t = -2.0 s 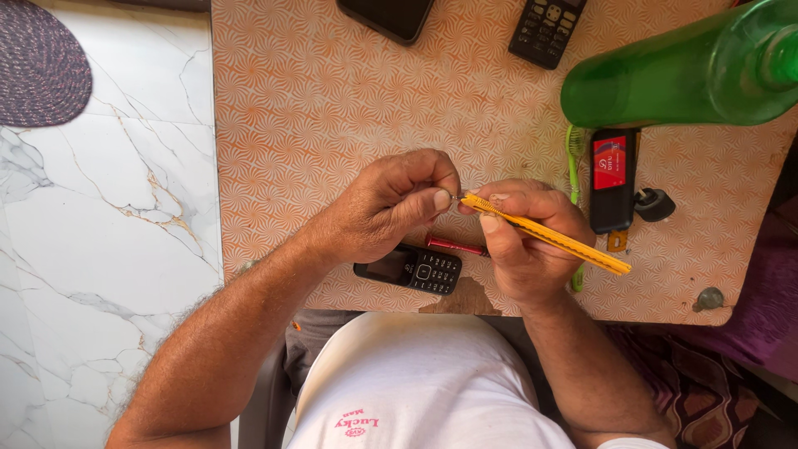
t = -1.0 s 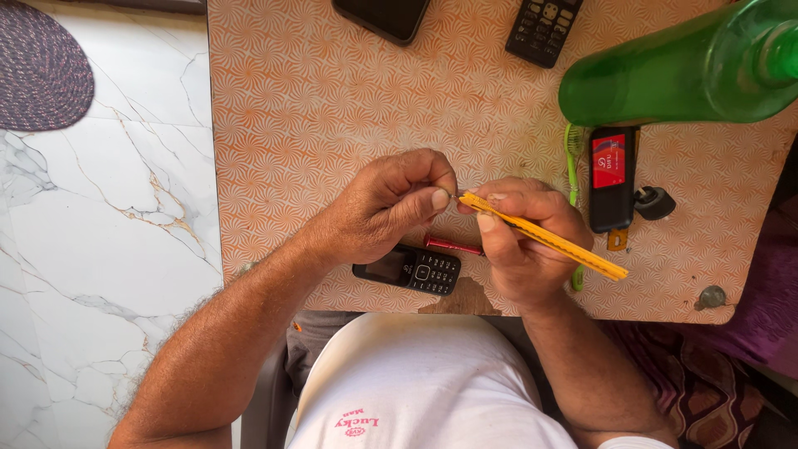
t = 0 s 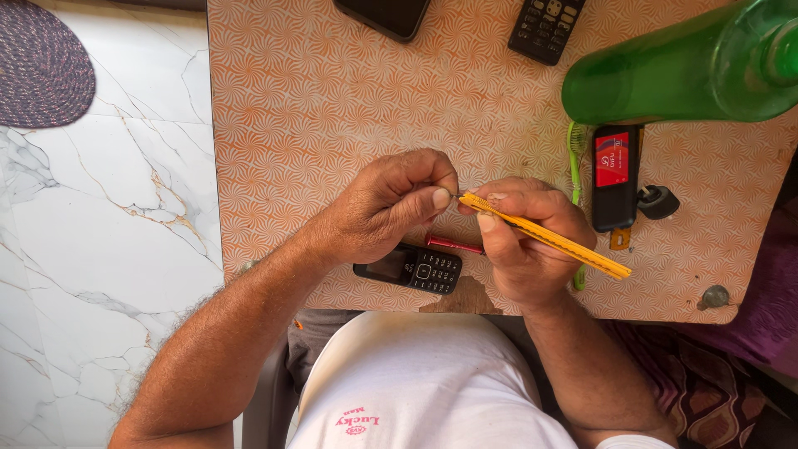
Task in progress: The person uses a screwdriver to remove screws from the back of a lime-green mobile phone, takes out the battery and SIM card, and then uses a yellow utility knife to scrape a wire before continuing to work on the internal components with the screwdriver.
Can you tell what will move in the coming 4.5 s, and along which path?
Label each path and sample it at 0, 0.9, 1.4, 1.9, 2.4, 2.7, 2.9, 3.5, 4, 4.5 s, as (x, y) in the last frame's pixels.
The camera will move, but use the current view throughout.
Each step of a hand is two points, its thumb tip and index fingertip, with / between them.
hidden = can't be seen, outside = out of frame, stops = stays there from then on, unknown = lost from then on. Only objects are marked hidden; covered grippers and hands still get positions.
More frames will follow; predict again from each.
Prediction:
yellow utility knife: (544, 234) (544, 235) (544, 232) (546, 234) (544, 232) (576, 222) (542, 170) (462, 153) stops
left hand: (449, 196)/(446, 205) (447, 194)/(447, 204) (447, 195)/(449, 204) (447, 195)/(447, 202) (446, 194)/(446, 201) (445, 194)/(443, 201) (445, 194)/(442, 200) (451, 198)/(448, 190) (450, 192)/(447, 185) (450, 183)/(442, 179)
right hand: (485, 208)/(503, 204) (486, 209)/(501, 204) (485, 207)/(500, 203) (483, 208)/(499, 203) (486, 210)/(500, 203) (505, 197)/(514, 193) (495, 193)/(514, 199) (462, 194)/(473, 190) (502, 192)/(508, 207) (479, 259)/(478, 243)

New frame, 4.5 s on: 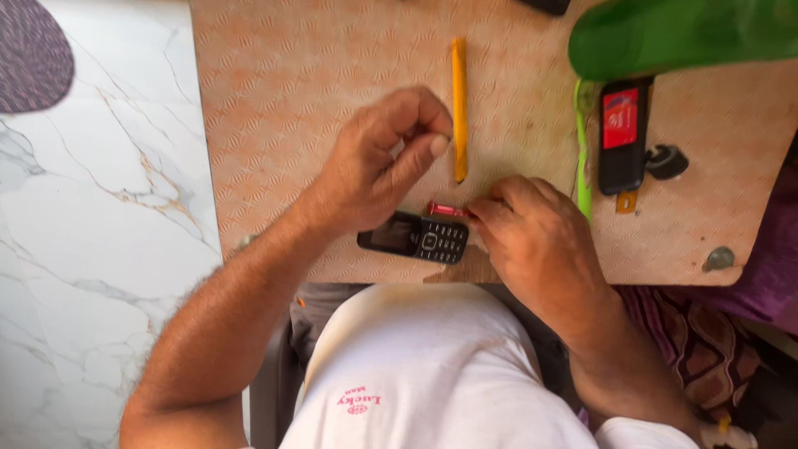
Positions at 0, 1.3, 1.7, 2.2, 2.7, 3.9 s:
red precision screwdriver: (454, 211) (573, 144) (573, 145) (573, 149) (576, 147) (539, 187)
lime-green phone with black keypad front: (413, 237) (413, 237) (413, 237) (413, 237) (413, 237) (408, 175)
tiny metal screw: (449, 141) (452, 141) (450, 141) (452, 140) (451, 138) (460, 189)
left hand: (444, 142)/(436, 139) (438, 146)/(444, 142) (442, 144)/(444, 143) (442, 145)/(442, 139) (441, 136)/(444, 132) (410, 209)/(408, 158)
right hand: (476, 224)/(475, 207) (563, 138)/(650, 109) (560, 141)/(644, 112) (554, 143)/(638, 122) (559, 140)/(646, 118) (542, 184)/(608, 161)

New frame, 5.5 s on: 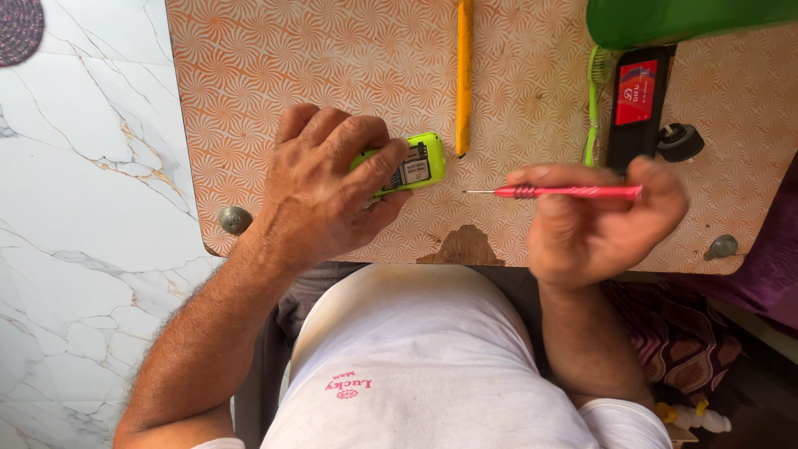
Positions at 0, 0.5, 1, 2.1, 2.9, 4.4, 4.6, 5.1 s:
red precision screwdriver: (567, 192) (529, 187) (598, 151) (520, 188) (513, 189) (502, 198) (503, 197) (489, 195)
tiny metal screw: (465, 191) (446, 180) (493, 158) (439, 176) stops
right hand: (559, 199)/(642, 163) (517, 189)/(590, 163) (600, 153)/(661, 123) (506, 193)/(573, 174) (497, 194)/(560, 177) (490, 197)/(540, 177) (490, 197)/(538, 176) (470, 189)/(489, 183)

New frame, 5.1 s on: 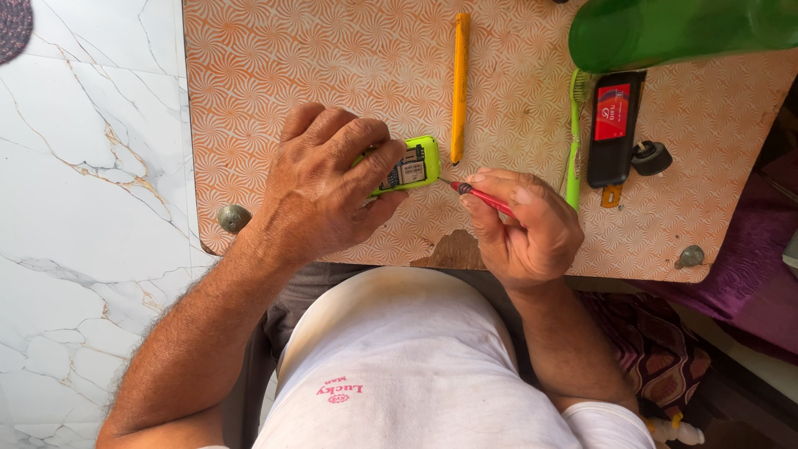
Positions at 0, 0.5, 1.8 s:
right hand: (469, 193)/(487, 187) (466, 205)/(511, 189) (468, 201)/(502, 192)

